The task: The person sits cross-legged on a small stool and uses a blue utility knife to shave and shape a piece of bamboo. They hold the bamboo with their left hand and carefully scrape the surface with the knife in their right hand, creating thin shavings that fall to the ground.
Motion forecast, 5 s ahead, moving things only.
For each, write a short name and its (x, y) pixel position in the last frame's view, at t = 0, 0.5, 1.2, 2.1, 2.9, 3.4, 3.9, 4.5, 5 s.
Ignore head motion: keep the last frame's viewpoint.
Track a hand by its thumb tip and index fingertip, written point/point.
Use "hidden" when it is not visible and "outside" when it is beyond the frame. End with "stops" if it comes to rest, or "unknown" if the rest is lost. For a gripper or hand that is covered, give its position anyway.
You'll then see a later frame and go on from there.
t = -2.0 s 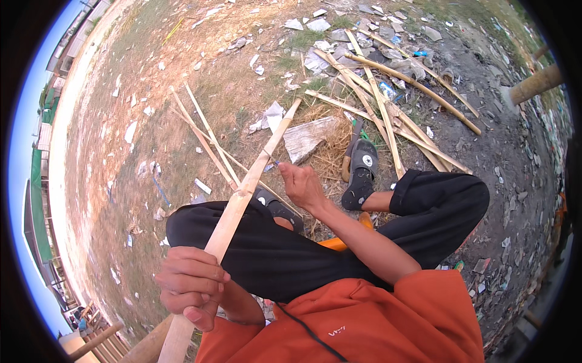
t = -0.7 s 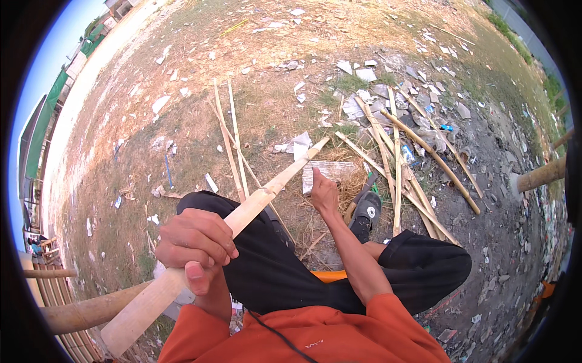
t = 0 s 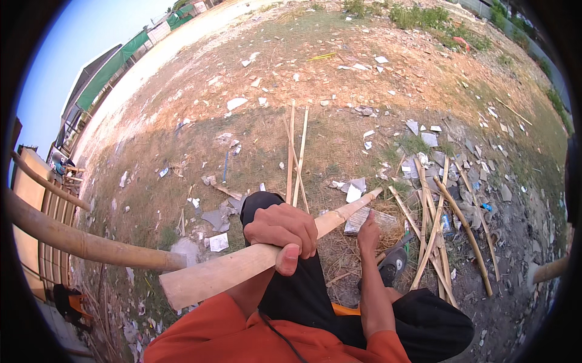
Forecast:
long pale bamboo strip: (322, 224) (335, 198) (330, 200) (345, 193) (362, 181) (377, 180) (382, 186) (361, 178) (360, 183)
blue utility knife: (371, 211) (361, 228) (349, 218) (363, 212) (373, 204) (382, 205) (378, 201) (380, 204) (367, 210)
left hand: (298, 251)/(297, 253) (301, 224)/(305, 224) (278, 216)/(279, 228) (295, 196)/(303, 213) (330, 188)/(336, 209) (348, 186)/(347, 204) (344, 189)/(346, 208) (318, 179)/(323, 200) (327, 198)/(318, 211)
right hand: (372, 215)/(365, 228) (364, 232)/(354, 242) (351, 221)/(349, 233) (361, 217)/(358, 231) (375, 208)/(369, 222) (383, 207)/(379, 218) (380, 203)/(372, 214) (381, 204)/(382, 214) (373, 211)/(365, 225)

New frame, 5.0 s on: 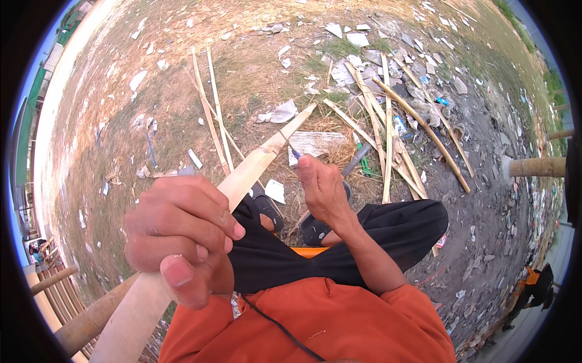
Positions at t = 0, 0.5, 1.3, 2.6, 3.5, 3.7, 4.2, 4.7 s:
long pale bamboo strip: (238, 183) (246, 188) (227, 177) (241, 196) (250, 196) (258, 192) (250, 193) (223, 168)
blue utility knife: (296, 154) (296, 158) (305, 141) (297, 163) (246, 282) (185, 293) (217, 275) (243, 292)
left hand: (175, 275)/(196, 253) (188, 281)/(208, 256) (163, 258)/(186, 244) (217, 278)/(225, 265) (200, 254)/(220, 245) (179, 229)/(208, 228) (167, 210)/(187, 216) (126, 174)/(153, 192)
right hand: (304, 155)/(302, 171) (301, 163)/(302, 177) (305, 148)/(306, 162) (301, 168)/(298, 188) (242, 286)/(243, 279) (210, 286)/(208, 278) (196, 298)/(201, 296) (251, 281)/(254, 274)

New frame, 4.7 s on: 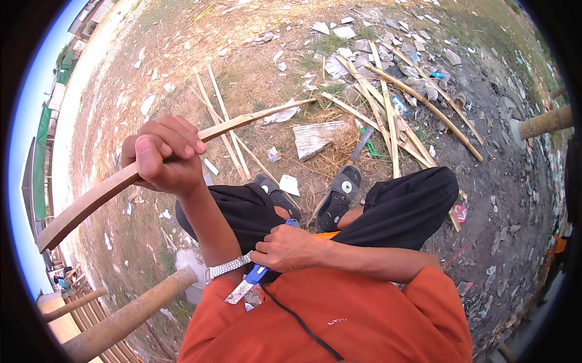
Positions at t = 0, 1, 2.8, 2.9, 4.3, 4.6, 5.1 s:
long pale bamboo strip: (215, 132) (223, 122) (194, 128) (193, 126) (186, 123) (184, 125) (181, 120)
blue utility knife: (257, 272) (240, 267) (257, 133) (257, 131) (276, 121) (280, 116) (307, 111)
left hand: (145, 139)/(164, 154) (154, 126)/(173, 144) (129, 147)/(149, 159) (128, 145)/(149, 157) stops
right hand: (264, 261)/(266, 253) (235, 277)/(248, 265) (263, 138)/(269, 153) (264, 135)/(270, 150) (282, 123)/(286, 136) (285, 117)/(290, 130) (305, 113)/(310, 124)

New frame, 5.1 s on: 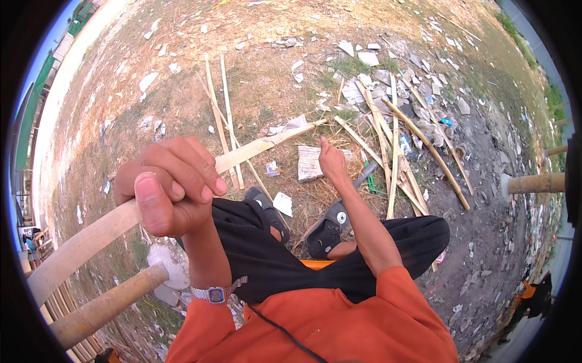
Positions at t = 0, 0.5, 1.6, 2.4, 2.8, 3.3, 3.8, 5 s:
long pale bamboo strip: (231, 159) (230, 157) (228, 164) (236, 163) (236, 163) (243, 161) (222, 159) (236, 163)
blue utility knife: (322, 136) (341, 151) (298, 150) (307, 147) (314, 137) (322, 141) (345, 132) (292, 154)
left hand: (142, 179)/(170, 194) (144, 155)/(170, 179) (142, 183)/(165, 199) (148, 182)/(168, 195) (146, 187)/(173, 200) (153, 181)/(175, 198) (137, 162)/(158, 180) (145, 178)/(171, 196)
right hand: (321, 139)/(321, 149) (342, 146)/(349, 157) (298, 157)/(295, 166) (309, 149)/(306, 163) (314, 141)/(312, 159) (321, 141)/(322, 152) (343, 137)/(345, 154) (294, 163)/(290, 176)

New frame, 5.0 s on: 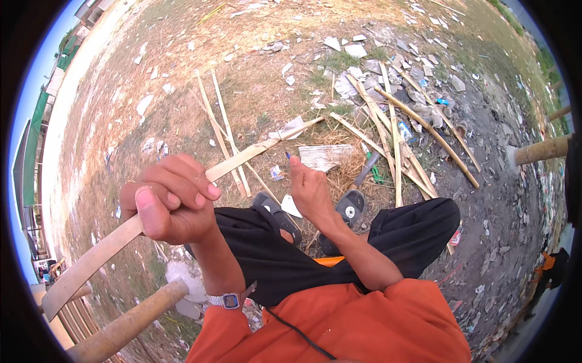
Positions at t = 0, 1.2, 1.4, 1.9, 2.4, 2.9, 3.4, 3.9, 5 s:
long pale bamboo strip: (222, 169) (232, 169) (233, 168) (240, 171) (234, 170) (249, 169) (251, 176) (251, 168) (268, 180)
blue utility knife: (288, 155) (286, 156) (284, 156) (288, 157) (278, 152) (305, 147) (300, 152) (301, 151) (301, 161)
left hand: (142, 192)/(167, 205) (143, 182)/(175, 203) (142, 179)/(172, 201) (150, 181)/(177, 201) (145, 173)/(166, 188) (158, 184)/(190, 198) (176, 216)/(193, 219) (166, 213)/(189, 218) (196, 226)/(208, 225)
right hand: (291, 164)/(290, 176) (289, 162)/(287, 176) (288, 161)/(286, 177) (289, 165)/(286, 177) (283, 158)/(282, 176) (305, 152)/(305, 171) (308, 158)/(307, 176) (303, 158)/(300, 172) (305, 167)/(300, 179)

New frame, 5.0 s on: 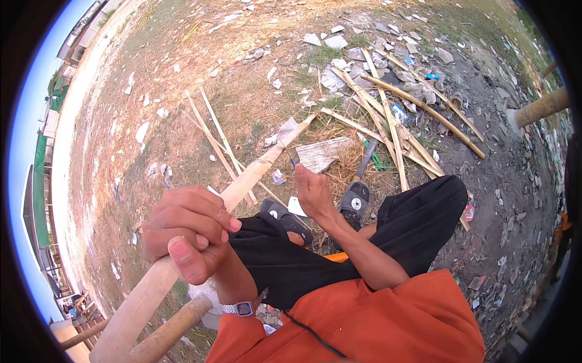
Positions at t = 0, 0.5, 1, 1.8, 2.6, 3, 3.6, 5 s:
long pale bamboo strip: (238, 189) (238, 182) (246, 185) (252, 173) (233, 173) (236, 172) (242, 179) (290, 197)
blue utility knife: (294, 163) (293, 156) (321, 150) (298, 150) (296, 137) (313, 133) (293, 166) (309, 180)
left hand: (178, 237)/(193, 236) (157, 218)/(184, 226) (173, 221)/(196, 226) (166, 222)/(198, 234) (146, 206)/(175, 220) (154, 215)/(183, 227) (183, 252)/(194, 245) (285, 298)/(278, 281)
right hand: (297, 168)/(296, 181) (293, 157)/(295, 169) (321, 152)/(324, 166) (304, 153)/(304, 170) (303, 139)/(306, 157) (316, 136)/(324, 150) (296, 166)/(300, 181) (313, 178)/(311, 190)

